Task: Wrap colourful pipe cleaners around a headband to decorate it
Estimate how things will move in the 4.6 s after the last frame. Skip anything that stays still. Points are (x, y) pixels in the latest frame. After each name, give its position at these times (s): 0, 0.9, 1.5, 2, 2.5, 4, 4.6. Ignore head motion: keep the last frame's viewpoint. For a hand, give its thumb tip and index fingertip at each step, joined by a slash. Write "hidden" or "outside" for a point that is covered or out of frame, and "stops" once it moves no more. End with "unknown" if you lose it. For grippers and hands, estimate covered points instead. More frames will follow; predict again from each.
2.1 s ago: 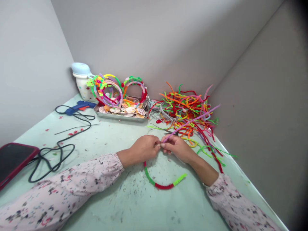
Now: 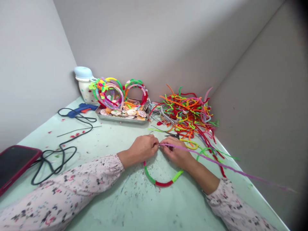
headband partly wrapped in green and red: (155, 182) (153, 186) (151, 187) (152, 187) (152, 187) (157, 178) (147, 170)
purple pipe cleaner: (222, 166) (160, 188) (159, 190) (159, 191) (159, 191) (163, 184) (144, 163)
left hand: (156, 145)/(158, 148) (158, 148)/(159, 151) (159, 149)/(159, 153) (158, 150)/(158, 153) (158, 150)/(158, 153) (159, 144)/(161, 146) (162, 151)/(160, 154)
right hand: (163, 146)/(159, 146) (164, 147)/(162, 151) (163, 151)/(163, 152) (164, 151)/(162, 152) (165, 151)/(163, 152) (163, 145)/(163, 144) (166, 151)/(162, 152)

